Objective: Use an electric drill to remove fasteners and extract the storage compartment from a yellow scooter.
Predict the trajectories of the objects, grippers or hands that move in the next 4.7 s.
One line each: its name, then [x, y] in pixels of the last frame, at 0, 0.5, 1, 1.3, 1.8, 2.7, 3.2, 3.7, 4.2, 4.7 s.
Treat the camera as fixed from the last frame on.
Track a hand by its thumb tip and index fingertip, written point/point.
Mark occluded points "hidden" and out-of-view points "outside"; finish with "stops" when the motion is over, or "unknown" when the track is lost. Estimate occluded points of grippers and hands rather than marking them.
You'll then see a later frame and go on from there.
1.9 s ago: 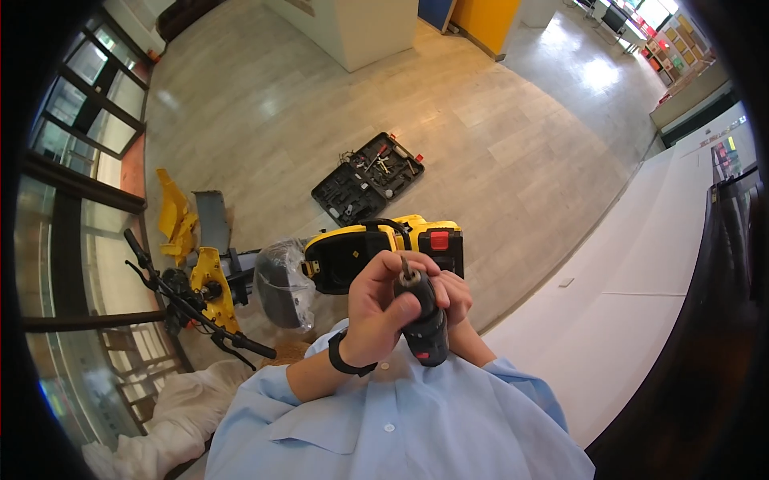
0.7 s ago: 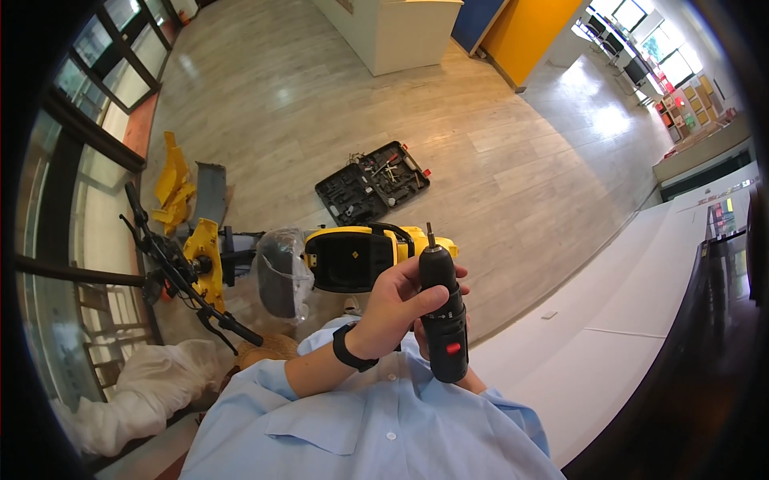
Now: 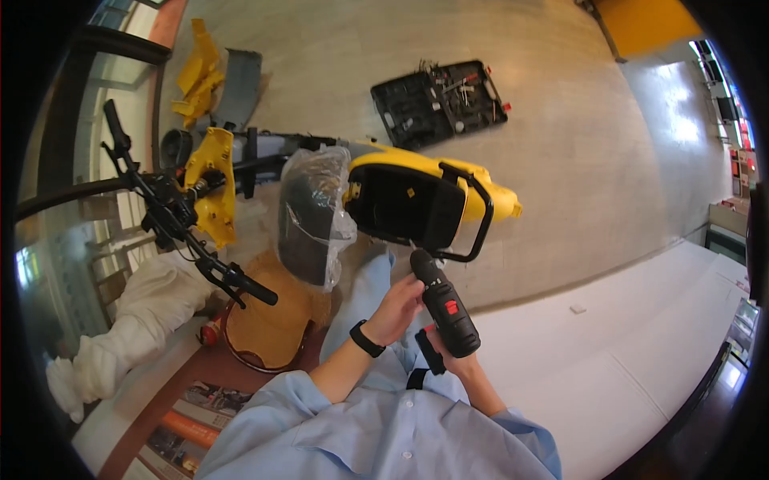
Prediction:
black cordless drill: [446, 306] [422, 307] [438, 298] [454, 297] [427, 275] [358, 231] [355, 231] stops
left hand: [418, 280]/[439, 275] [413, 314]/[432, 281] [430, 293]/[447, 276] [450, 293]/[462, 275] [408, 257]/[435, 254] [352, 215]/[365, 206] [347, 218]/[363, 208] [341, 221]/[363, 209] [339, 218]/[362, 208] [334, 213]/[364, 211]
right hand: [425, 336]/[436, 312] [414, 317]/[429, 299] [430, 311]/[440, 297] [447, 309]/[453, 298] [428, 295]/[438, 269] [373, 253]/[377, 227] [374, 251]/[374, 233] [369, 250]/[374, 231] [364, 251]/[372, 230] [346, 244]/[366, 229]

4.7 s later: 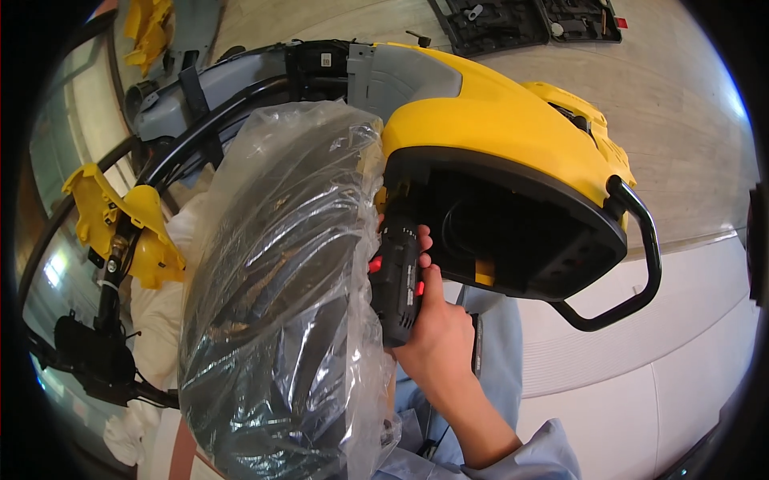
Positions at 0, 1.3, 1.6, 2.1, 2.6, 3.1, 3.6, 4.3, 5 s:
black cordless drill: [396, 280] [396, 279] [395, 278] [397, 279] [402, 278] [399, 280] [403, 282] [540, 412] [553, 462]
left hand: [363, 234]/[426, 232] [367, 238]/[428, 241] [371, 233]/[427, 232] [372, 240]/[422, 235] [375, 236]/[420, 236] [373, 236]/[426, 244] [376, 240]/[430, 243] [540, 392]/[567, 361] outside/[594, 446]
right hand: [392, 314]/[430, 267] [414, 313]/[431, 282] [410, 319]/[437, 279] [419, 317]/[439, 266] [421, 314]/[444, 267] [428, 314]/[446, 264] [433, 312]/[451, 266] [525, 385]/[526, 370] [555, 427]/[580, 418]

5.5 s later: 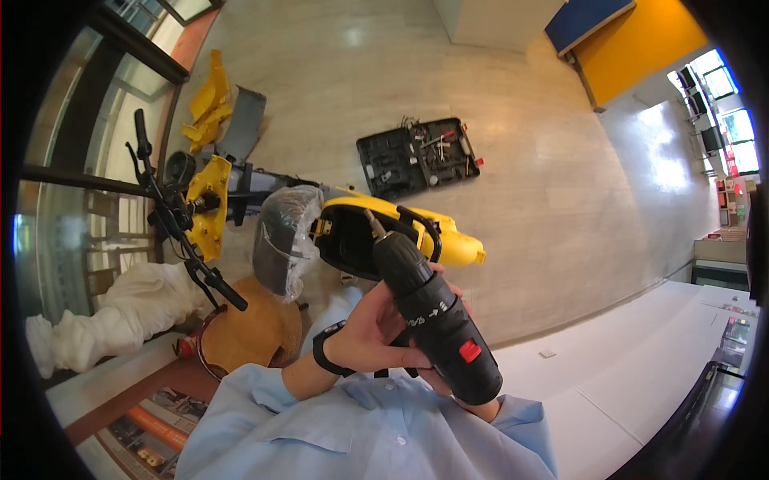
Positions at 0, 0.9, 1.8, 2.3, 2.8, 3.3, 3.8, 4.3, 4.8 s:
black cordless drill: [437, 319] [394, 393] [407, 320] [358, 293] [362, 294] [386, 290] [398, 328] [417, 338] [426, 335]
black plastic storage compartment: [351, 240] [351, 240] [351, 240] [351, 240] [351, 240] [351, 240] [351, 240] [368, 242] [359, 240]
left hand: [431, 368]/[431, 264] [308, 429]/[403, 379] [381, 282]/[403, 289] [346, 268]/[367, 270] [356, 269]/[376, 277] [385, 261]/[401, 277] [389, 266]/[376, 255] [414, 265]/[388, 242] [407, 267]/[385, 242]
right hand: [399, 349]/[427, 306] [415, 354]/[402, 318] [406, 342]/[408, 321] [362, 310]/[371, 292] [358, 312]/[378, 294] [374, 303]/[389, 293] [381, 340]/[393, 329] [399, 346]/[405, 339] [414, 346]/[416, 339]

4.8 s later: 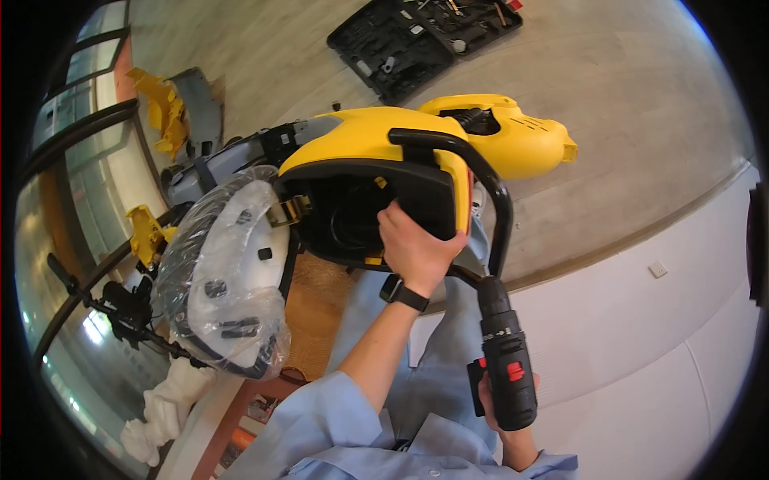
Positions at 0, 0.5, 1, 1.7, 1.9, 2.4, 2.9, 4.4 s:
black cordless drill: [506, 358] [545, 357] [549, 350] [586, 362] [596, 354] [627, 335] [647, 319] [494, 229]
black plastic storage compartment: [367, 212] [379, 214] [382, 214] [358, 256] [349, 267] [361, 281] [362, 304] [379, 310]
left hand: [464, 231]/[412, 200] [468, 241]/[417, 204] [475, 235]/[421, 200] [473, 301]/[404, 256] [469, 334]/[398, 290] [479, 352]/[415, 317] [482, 368]/[417, 339] [396, 347]/[383, 337]
right hand: [485, 381]/[490, 367] [510, 387]/[519, 367] [512, 380]/[518, 357] [532, 394]/[550, 350] [546, 392]/[561, 345] [582, 386]/[584, 333] [579, 367]/[601, 303] [501, 325]/[487, 249]

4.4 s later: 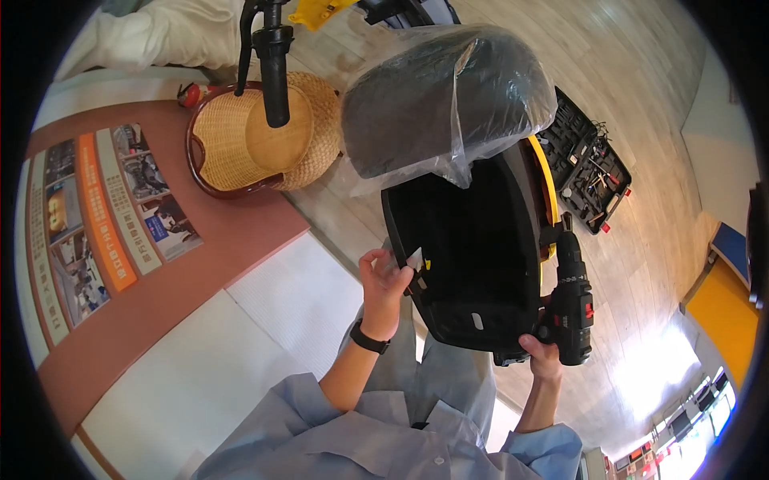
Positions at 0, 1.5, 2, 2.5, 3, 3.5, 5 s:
black cordless drill: [572, 302] [532, 351] [507, 358] [508, 346] [519, 336] [516, 335] [505, 369]
black plastic storage compartment: [469, 252] [448, 256] [441, 252] [447, 250] [451, 247] [456, 242] [448, 268]
left hand: [401, 271]/[394, 251] [405, 288]/[384, 266] [398, 288]/[370, 272] [399, 282]/[371, 265] [401, 285]/[382, 264] [410, 281]/[388, 262] [383, 305]/[375, 278]
right hand: [519, 337]/[544, 299] [482, 371]/[506, 344] [471, 372]/[495, 349] [477, 364]/[497, 341] [491, 357]/[510, 333] [495, 353]/[512, 332] [473, 388]/[498, 361]

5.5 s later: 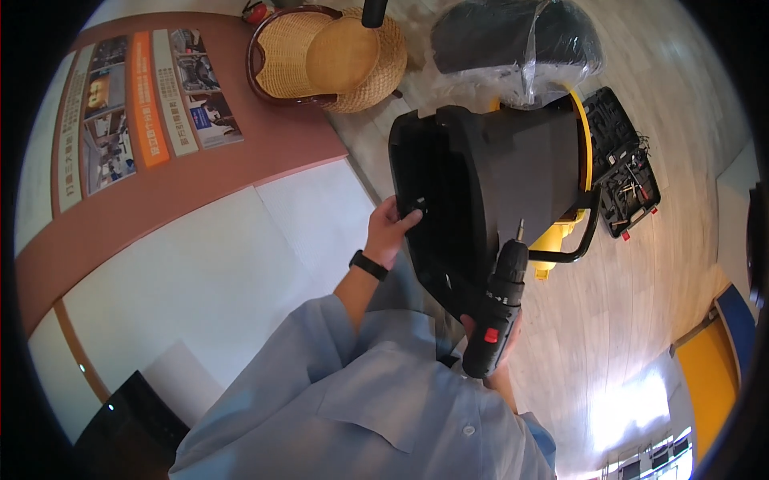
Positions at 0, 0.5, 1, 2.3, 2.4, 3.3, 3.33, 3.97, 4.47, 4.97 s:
black cordless drill: [497, 312] [472, 313] [463, 305] [488, 309] [482, 307] [459, 303] [462, 302] [446, 294] [444, 283] [458, 303]
left hand: [416, 214]/[412, 193] [414, 212]/[417, 205] [416, 206]/[419, 184] [416, 187]/[422, 181] [416, 184]/[420, 177] [420, 192]/[410, 168] [419, 192]/[408, 168] [425, 187]/[406, 172] [423, 183]/[399, 165] [412, 183]/[408, 174]
right hand: [466, 316]/[499, 302] [447, 317]/[477, 300] [431, 315]/[466, 303] [443, 307]/[485, 299] [438, 303]/[479, 298] [425, 297]/[465, 294] [425, 296]/[466, 293] [419, 298]/[457, 292] [416, 287]/[458, 283] [421, 304]/[467, 294]

